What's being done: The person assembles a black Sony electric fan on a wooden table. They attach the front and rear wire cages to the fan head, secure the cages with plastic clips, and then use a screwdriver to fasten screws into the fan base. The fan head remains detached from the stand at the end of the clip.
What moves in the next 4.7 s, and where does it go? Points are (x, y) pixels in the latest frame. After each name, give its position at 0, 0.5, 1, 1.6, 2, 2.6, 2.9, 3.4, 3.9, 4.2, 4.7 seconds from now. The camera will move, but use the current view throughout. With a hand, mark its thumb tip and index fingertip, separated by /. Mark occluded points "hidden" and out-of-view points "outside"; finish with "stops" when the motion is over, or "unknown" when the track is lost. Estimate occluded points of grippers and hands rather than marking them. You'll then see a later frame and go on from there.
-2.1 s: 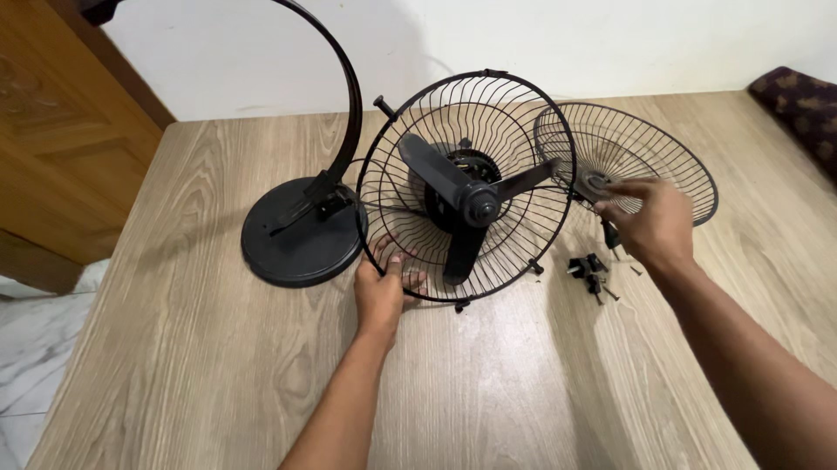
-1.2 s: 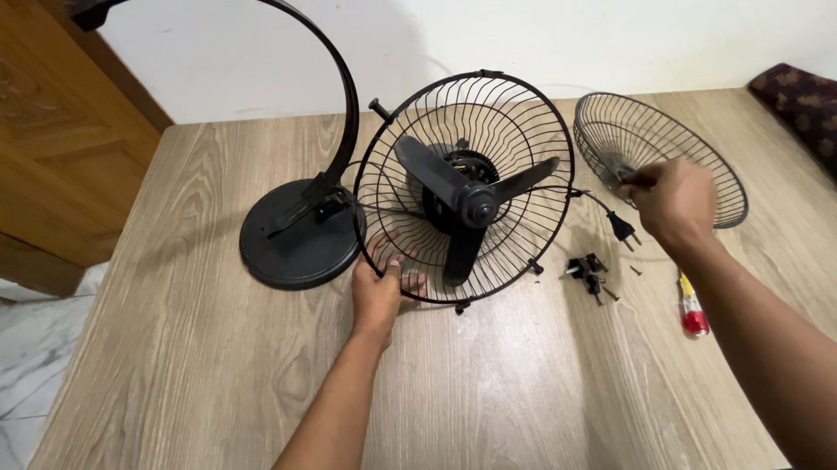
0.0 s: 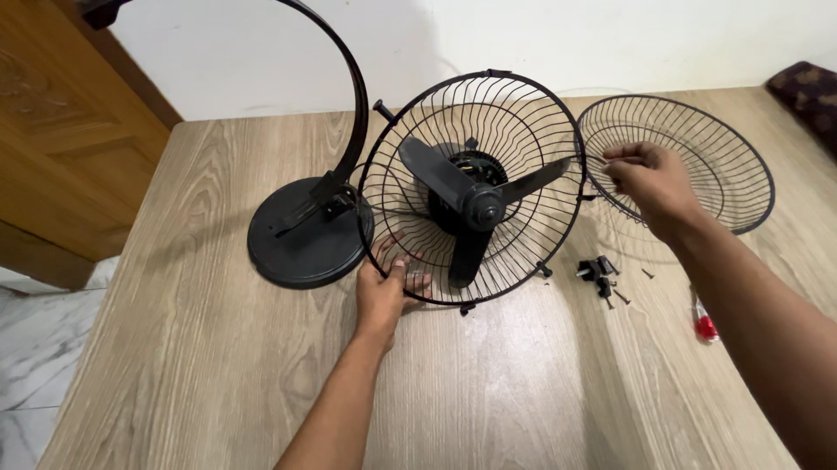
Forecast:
black fan head with blades and rear cage: (472, 191) (468, 190) (474, 191) (475, 176) (480, 143) (484, 150) (483, 154) (496, 161) (498, 184) (500, 190) (493, 193)
left hand: (401, 260)/(401, 235) (398, 262)/(395, 236) (403, 258)/(392, 224) (411, 259)/(396, 218) (420, 241)/(403, 194) (420, 248)/(408, 202) (420, 253)/(408, 210) (425, 259)/(417, 213) (417, 276)/(415, 226) (417, 280)/(415, 230) (419, 280)/(410, 235)
right hand: (607, 166)/(604, 160) (597, 173)/(585, 168) (598, 154)/(596, 151) (642, 111)/(587, 133) (549, 250)/(554, 232) (513, 270)/(513, 264) (522, 247)/(519, 199) (530, 231)/(534, 227) (542, 181)/(540, 188) (547, 166)/(534, 177) (585, 159)/(536, 177)

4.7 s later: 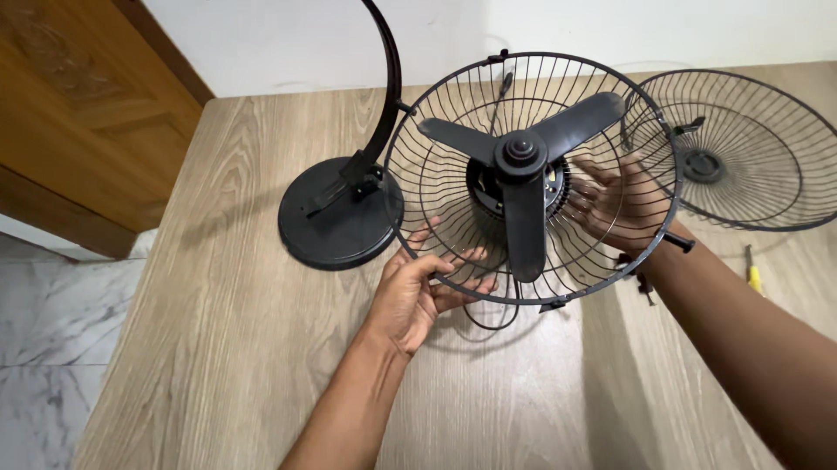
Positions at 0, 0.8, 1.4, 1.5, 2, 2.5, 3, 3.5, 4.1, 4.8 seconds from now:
black fan head with blades and rear cage: (526, 178) (544, 177) (539, 178) (541, 179) (543, 180) (543, 179) (542, 179) (539, 183) stops
front wire cage with Sony badge: (730, 151) (730, 151) (730, 151) (730, 151) (725, 150) (756, 80) outside (573, 144) (556, 165) (548, 163)
left hand: (445, 268)/(437, 221) (412, 151)/(426, 169) (392, 146)/(426, 152) (393, 146)/(428, 151) (397, 141)/(428, 148) (398, 139)/(431, 147) (399, 139)/(432, 144) (398, 133)/(447, 132) (394, 147)/(435, 146) (388, 158)/(434, 155)
right hand: (629, 142)/(572, 161) (707, 118)/(645, 111) (661, 198)/(699, 165) (656, 211)/(682, 175) (643, 208)/(652, 200) (812, 68)/(797, 84) outside (738, 116)/(680, 111) (704, 125)/(675, 130) (697, 86)/(696, 130)

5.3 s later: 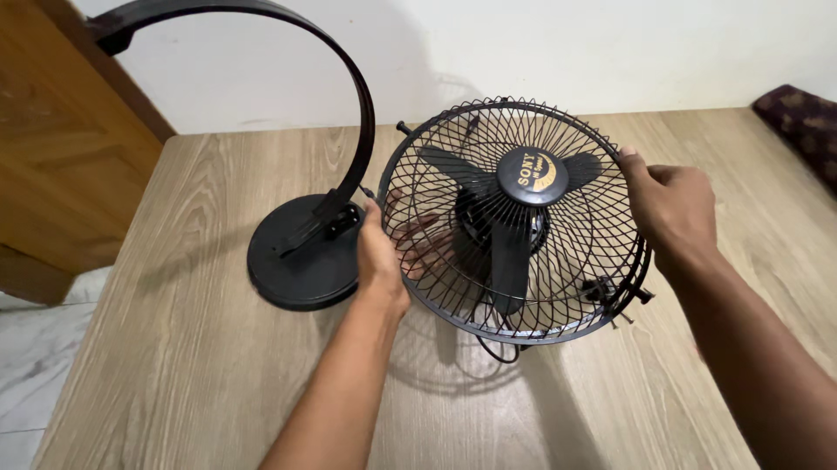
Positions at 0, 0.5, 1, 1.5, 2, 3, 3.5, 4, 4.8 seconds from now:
front wire cage with Sony badge: (522, 210) (526, 214) (526, 216) (535, 215) (535, 214) (536, 208) (527, 211) (532, 215) (540, 214)
left hand: (365, 201)/(413, 195) (378, 184)/(410, 185) (378, 186)/(405, 189) (385, 186)/(402, 180) (388, 190)/(406, 181) (388, 195)/(403, 181) (377, 203)/(391, 193) (384, 214)/(375, 187) (401, 168)/(402, 165)
right hand: (625, 150)/(632, 198) (558, 88)/(557, 92) (547, 97)/(553, 108) (555, 102)/(561, 119) (568, 119)/(567, 97) (520, 168)/(548, 143) (515, 167)/(538, 139) (665, 210)/(653, 214) (662, 207)/(645, 193)

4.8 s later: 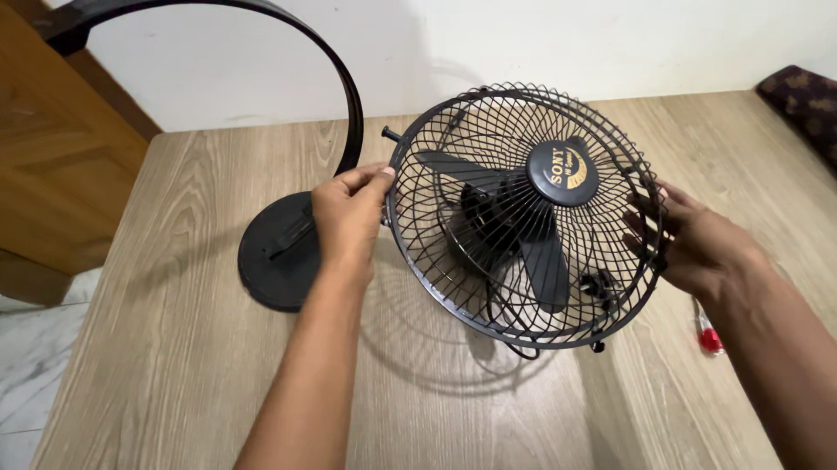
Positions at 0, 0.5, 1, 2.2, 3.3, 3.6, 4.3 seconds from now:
black fan head with blades and rear cage: (513, 218) (508, 216) (508, 219) (508, 216) (501, 231) stops
front wire cage with Sony badge: (536, 209) (529, 206) (526, 209) (527, 207) (519, 228) stops
left hand: (391, 164)/(392, 160) (384, 168)/(388, 165) (386, 173)/(387, 171) (384, 195)/(378, 180) (381, 155)/(380, 157) (387, 158)/(386, 159) (415, 101)/(426, 127)
right hand: (663, 199)/(645, 184) (642, 188)/(626, 173) (647, 190)/(627, 175) (647, 192)/(626, 176) (611, 105)/(615, 108) (464, 227)/(487, 135) (463, 231)/(485, 144)

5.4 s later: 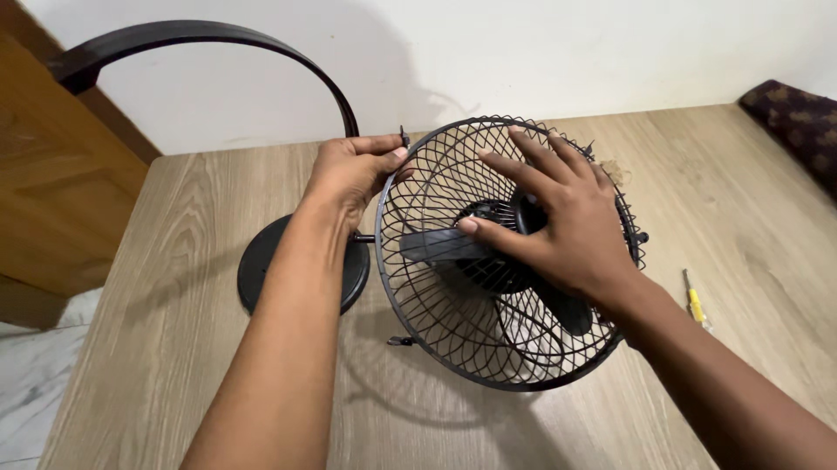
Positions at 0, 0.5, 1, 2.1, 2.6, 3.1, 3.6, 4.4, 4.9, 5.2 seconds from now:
black fan head with blades and rear cage: (502, 249) (501, 250) (500, 251) (498, 252) (494, 253) (496, 255) (494, 254) (484, 256) (482, 262) (482, 263)
front wire cage with Sony badge: (517, 247) (517, 245) (514, 246) (510, 249) (508, 249) (509, 252) (506, 250) (491, 252) (494, 260) (493, 261)
left hand: (402, 152)/(405, 142) (401, 151)/(406, 142) (399, 155)/(401, 142) (406, 138)/(414, 145) (403, 140)/(408, 160) (405, 151)/(409, 162) (407, 124)/(396, 154) (469, 139)/(411, 164) (460, 156)/(404, 171) (458, 158)/(398, 173)
right hand: (467, 239)/(486, 161) (474, 237)/(489, 160) (468, 242)/(483, 162) (457, 252)/(471, 168) (458, 260)/(465, 174) (457, 265)/(463, 177) (455, 262)/(461, 175) (476, 186)/(515, 102) (494, 138)/(545, 111) (492, 131)/(534, 106)

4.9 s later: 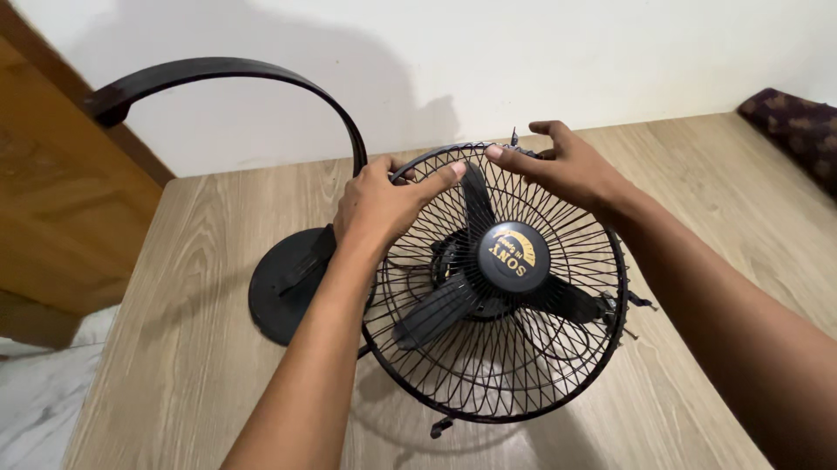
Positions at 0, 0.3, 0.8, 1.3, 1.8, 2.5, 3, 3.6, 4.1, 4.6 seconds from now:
front wire cage with Sony badge: (498, 275) (497, 276) (496, 280) (492, 284) (491, 283) (495, 281) (493, 277) (490, 287) stops
left hand: (461, 176)/(408, 191) (459, 179)/(403, 193) (454, 185)/(390, 184) (535, 200)/(480, 154) (531, 196)/(477, 159) (533, 185)/(466, 161) (523, 175)/(461, 151) (479, 146)/(457, 157) (483, 149)/(465, 147) (481, 151)/(460, 148)
right hand: (494, 158)/(544, 130) (492, 151)/(533, 125) (486, 154)/(508, 126) (481, 158)/(502, 132) (476, 155)/(497, 132) (475, 157)/(515, 145) (516, 136)/(522, 146) (518, 154)/(514, 145) stops

